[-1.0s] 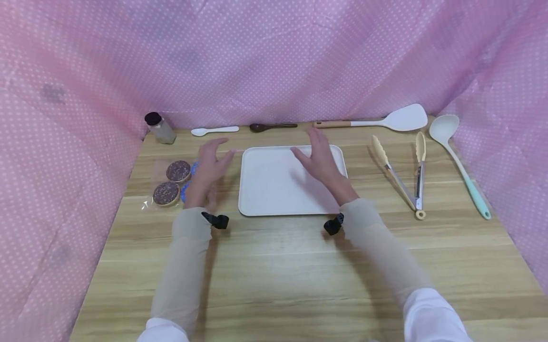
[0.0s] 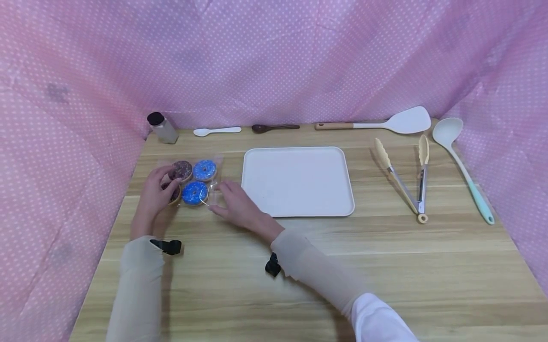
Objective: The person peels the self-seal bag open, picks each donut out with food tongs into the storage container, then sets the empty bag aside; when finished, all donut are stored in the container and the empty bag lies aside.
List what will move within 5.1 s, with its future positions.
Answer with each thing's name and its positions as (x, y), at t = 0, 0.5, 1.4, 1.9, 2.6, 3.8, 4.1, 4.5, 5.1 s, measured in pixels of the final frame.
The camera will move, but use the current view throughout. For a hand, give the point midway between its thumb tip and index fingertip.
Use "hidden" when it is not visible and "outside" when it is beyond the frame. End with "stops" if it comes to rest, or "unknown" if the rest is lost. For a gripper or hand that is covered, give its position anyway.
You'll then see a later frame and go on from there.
right hand: (208, 198) (206, 202) (218, 201) (205, 193) (216, 190) (217, 178) stops

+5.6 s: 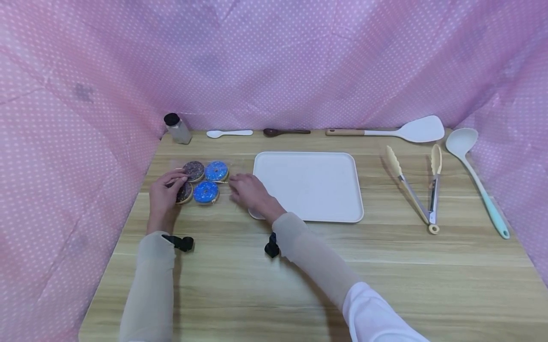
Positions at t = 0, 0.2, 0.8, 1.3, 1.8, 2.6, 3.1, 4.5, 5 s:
cream-tipped metal food tongs: (423, 192) (423, 192) (423, 192) (423, 192) (423, 192) (423, 192) (423, 192) (421, 187) (369, 167)
right hand: (226, 189) (226, 191) (226, 192) (227, 191) (243, 173) (321, 151) (370, 152) (418, 177) (362, 159)

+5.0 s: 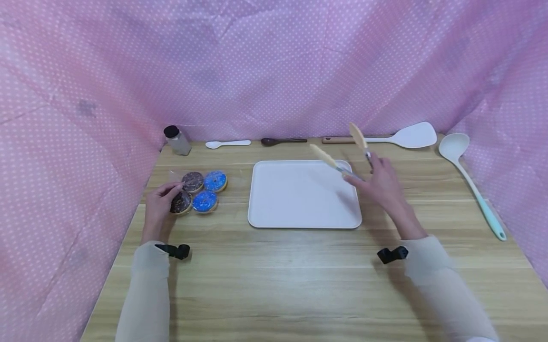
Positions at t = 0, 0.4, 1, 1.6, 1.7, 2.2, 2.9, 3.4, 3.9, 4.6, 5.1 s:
cream-tipped metal food tongs: (363, 172) (319, 176) (276, 189) (260, 189) (259, 188) (257, 187) (260, 188) (270, 189) (295, 185) (322, 186) (320, 185)
light blue sprinkled donut: (216, 181) (216, 181) (216, 181) (216, 181) (216, 181) (216, 181) (219, 180) (226, 178) (251, 170) (283, 168) (283, 168)
right hand: (357, 165) (311, 173) (269, 190) (255, 190) (254, 190) (249, 189) (253, 191) (263, 191) (290, 188) (317, 187) (315, 184)

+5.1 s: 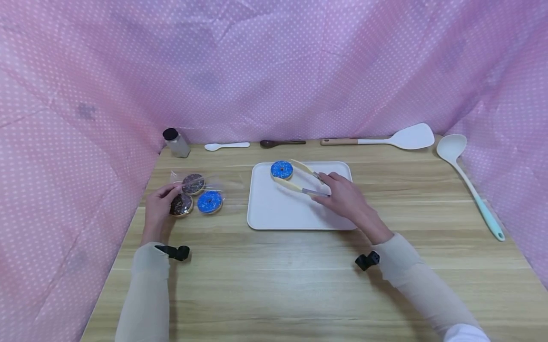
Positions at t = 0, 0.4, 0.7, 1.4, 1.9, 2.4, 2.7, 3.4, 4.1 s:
cream-tipped metal food tongs: (319, 186) (295, 188) (279, 192) (263, 194) (258, 196) (252, 194) (253, 195) (263, 192) (292, 187)
deep blue sprinkled donut: (210, 201) (210, 201) (210, 201) (210, 201) (210, 201) (209, 204) (209, 204) (219, 197) (245, 188)
right hand: (314, 186) (291, 189) (273, 193) (258, 195) (253, 197) (247, 195) (246, 196) (259, 194) (289, 189)

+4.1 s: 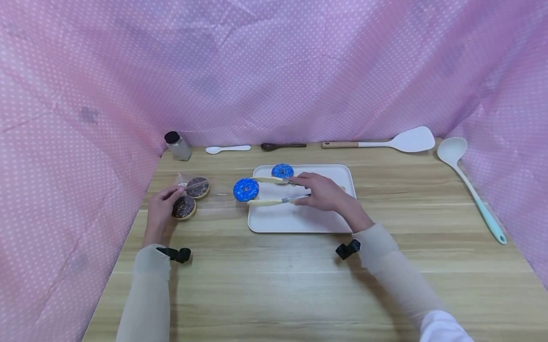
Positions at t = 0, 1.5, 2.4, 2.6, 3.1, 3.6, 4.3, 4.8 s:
cream-tipped metal food tongs: (293, 190) (352, 186) (330, 180) (314, 183) (284, 191) (269, 192) (247, 194) (240, 195)
deep blue sprinkled donut: (246, 190) (310, 173) stops
right hand: (289, 192) (352, 185) (328, 181) (311, 184) (278, 193) (264, 194) (242, 196) (236, 197)

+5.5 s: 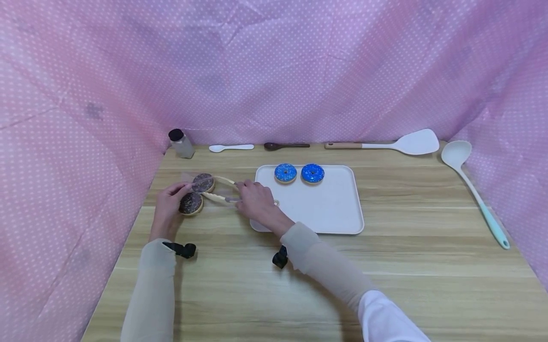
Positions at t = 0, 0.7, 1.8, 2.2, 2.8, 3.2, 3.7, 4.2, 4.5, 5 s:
cream-tipped metal food tongs: (238, 194) (250, 197) (279, 208) (294, 207) (319, 214) (324, 217) (325, 216) (300, 205) (284, 199) (273, 197)
chocolate sprinkled donut: (203, 183) (213, 186) (235, 194) (248, 190) (276, 195) (282, 196) stops
right hand: (234, 194) (246, 199) (274, 210) (291, 210) (317, 217) (321, 218) (322, 219) (293, 206) (279, 200) (268, 199)

